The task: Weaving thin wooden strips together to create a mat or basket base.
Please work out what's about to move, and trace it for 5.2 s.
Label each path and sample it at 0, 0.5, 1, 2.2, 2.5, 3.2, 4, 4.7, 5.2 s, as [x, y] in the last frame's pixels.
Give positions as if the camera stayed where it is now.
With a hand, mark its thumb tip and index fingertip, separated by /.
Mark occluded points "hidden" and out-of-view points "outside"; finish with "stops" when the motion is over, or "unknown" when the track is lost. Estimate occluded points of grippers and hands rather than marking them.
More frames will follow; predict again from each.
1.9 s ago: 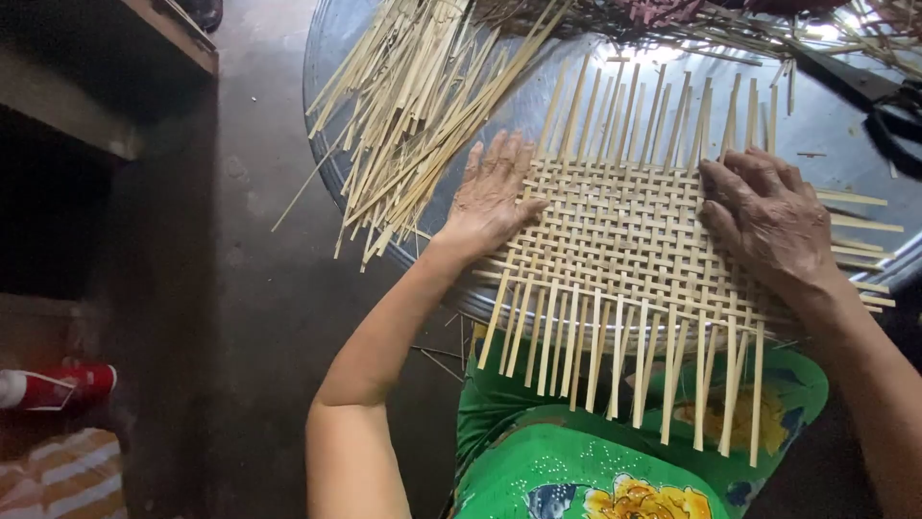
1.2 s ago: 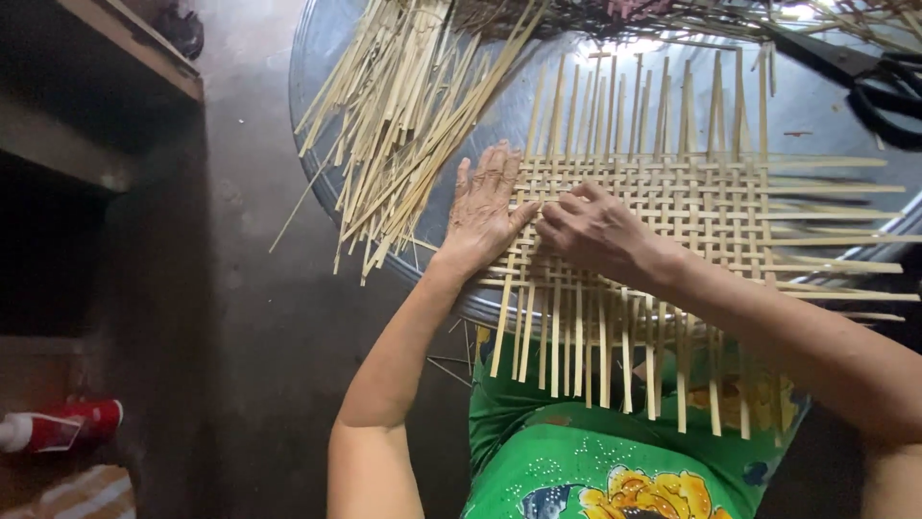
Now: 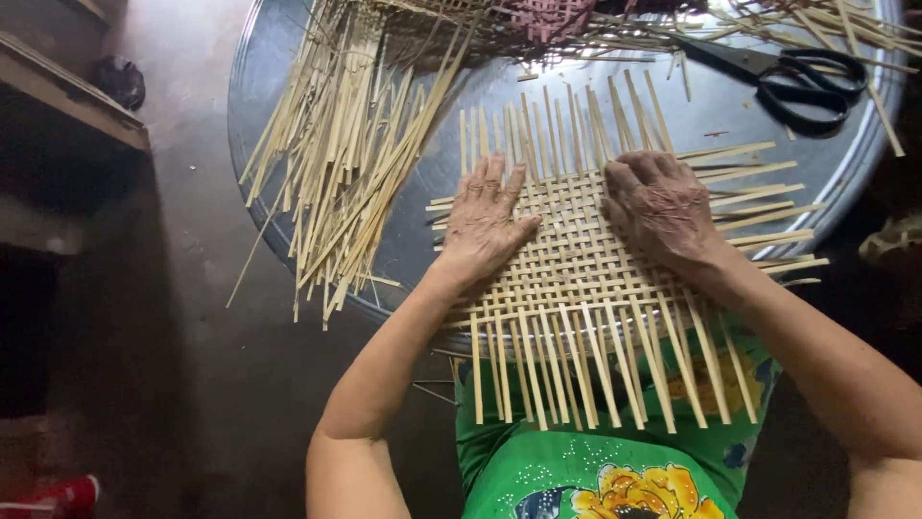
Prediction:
left hand: [542, 225]/[525, 168] [542, 219]/[520, 165] [541, 218]/[519, 164] [538, 219]/[513, 164] [533, 214]/[514, 164] [429, 158]/[444, 142] [426, 159]/[436, 150] [409, 155]/[421, 146] [407, 152]/[418, 144]
right hand: [601, 201]/[609, 170] [625, 198]/[626, 150] [750, 219]/[761, 168] [612, 200]/[611, 155] [612, 201]/[608, 159] [626, 195]/[623, 162] stops

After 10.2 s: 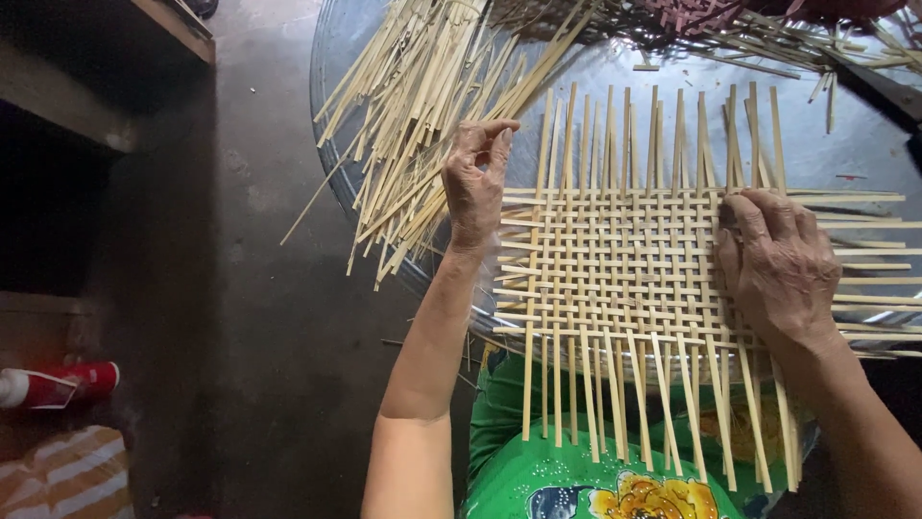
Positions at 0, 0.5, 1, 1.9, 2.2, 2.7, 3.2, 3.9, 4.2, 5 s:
thin bamboo strip: hidden hidden hidden [475, 146] [474, 131] [502, 127] [757, 177] [730, 166] [732, 165] [737, 160]
left hand: [509, 134]/[516, 125] [509, 133]/[514, 122] [509, 133]/[517, 125] [471, 159]/[460, 153] [460, 155]/[457, 156] [494, 140]/[492, 128] [633, 128]/[645, 112] [547, 103]/[534, 80] [536, 106]/[557, 91] [555, 99]/[587, 50]
right hand: [724, 230]/[730, 198] [723, 231]/[731, 198] [723, 230]/[731, 198] [718, 227]/[726, 195] [721, 229]/[729, 195] [720, 221]/[733, 184] [749, 177]/[755, 176] [711, 147]/[705, 142] [712, 146]/[706, 142] [716, 146]/[713, 140]

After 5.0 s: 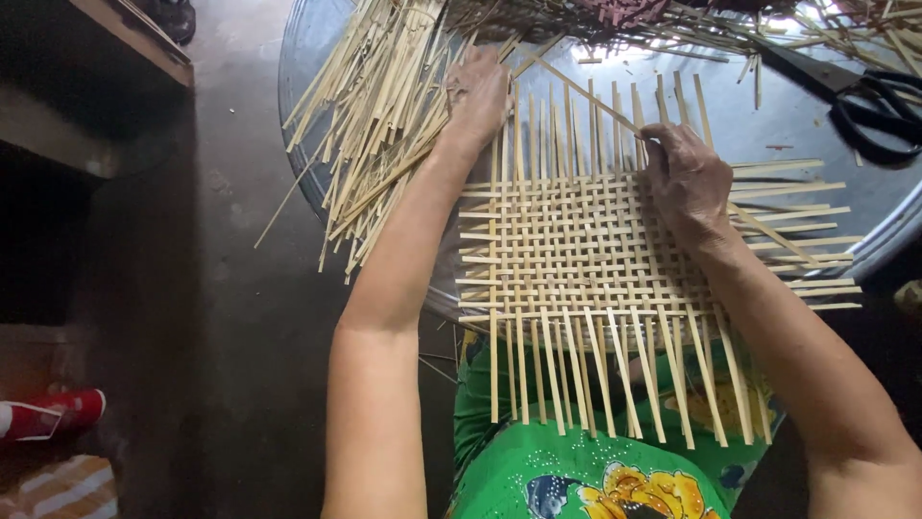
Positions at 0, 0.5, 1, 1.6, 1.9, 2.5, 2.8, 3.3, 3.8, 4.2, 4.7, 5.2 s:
thin bamboo strip: [667, 148] [659, 160] [663, 157] [665, 156] [667, 156] [663, 166] [670, 157] [650, 164] [647, 164] [640, 164] stops
left hand: [502, 105]/[526, 57] [503, 101]/[514, 97] [519, 93]/[517, 89] [514, 74]/[502, 64] [520, 96]/[512, 78] [515, 128]/[507, 122] [483, 109]/[491, 101] [560, 174]/[554, 167] [517, 130]/[524, 138] [520, 133]/[524, 138] [509, 127]/[519, 140] [511, 124]/[517, 147]
right hand: [647, 137]/[645, 132] [652, 147]/[640, 143] [652, 141]/[644, 140] [653, 142]/[648, 137] [655, 142]/[649, 135] [627, 161]/[618, 167] [629, 156]/[620, 163] [597, 177]/[596, 174] [550, 118]/[534, 109] [526, 103]/[531, 89] [523, 130]/[525, 129] [527, 164]/[532, 155]

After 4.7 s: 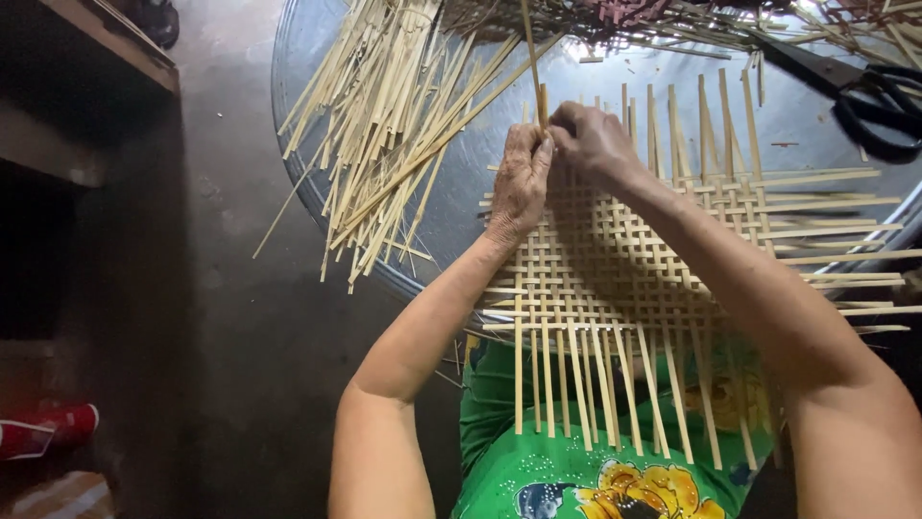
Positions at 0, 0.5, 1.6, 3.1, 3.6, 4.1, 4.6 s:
left hand: [544, 137]/[552, 150] [547, 134]/[550, 157] [529, 149]/[538, 131] [528, 161]/[525, 150] [539, 200]/[542, 179] stops
right hand: [550, 135]/[551, 132] [553, 170]/[558, 161] [582, 187]/[574, 168] [582, 181]/[568, 175] [577, 186]/[572, 179] [552, 176]/[565, 175] [551, 173]/[564, 176]

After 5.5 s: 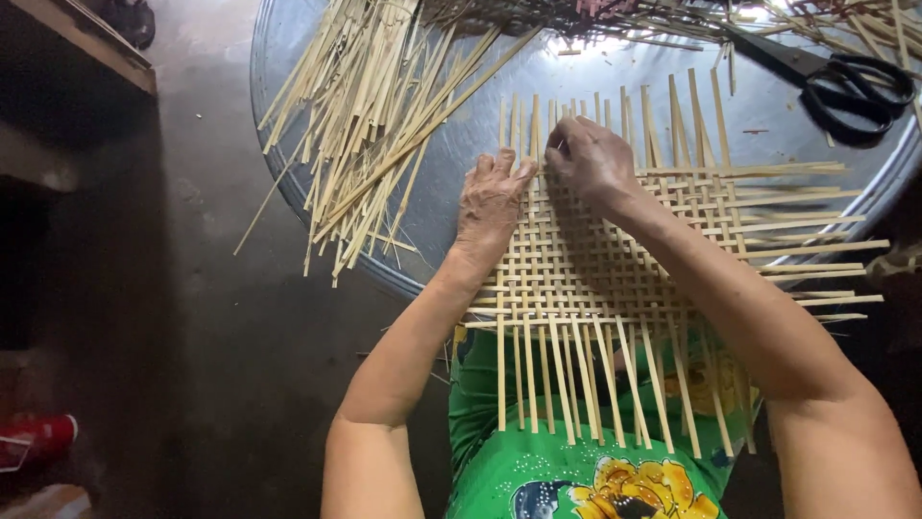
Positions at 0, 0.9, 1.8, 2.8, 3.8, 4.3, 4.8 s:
left hand: [513, 193]/[529, 167] [516, 182]/[535, 156] [566, 187]/[566, 171] [550, 146]/[550, 153] [540, 146]/[543, 146] [542, 151]/[544, 152] [547, 162]/[546, 157]
right hand: [549, 154]/[555, 150] [536, 166]/[553, 160] [593, 195]/[580, 198] [576, 175]/[585, 171] [552, 142]/[554, 143] [538, 127]/[548, 132] [559, 156]/[558, 151]

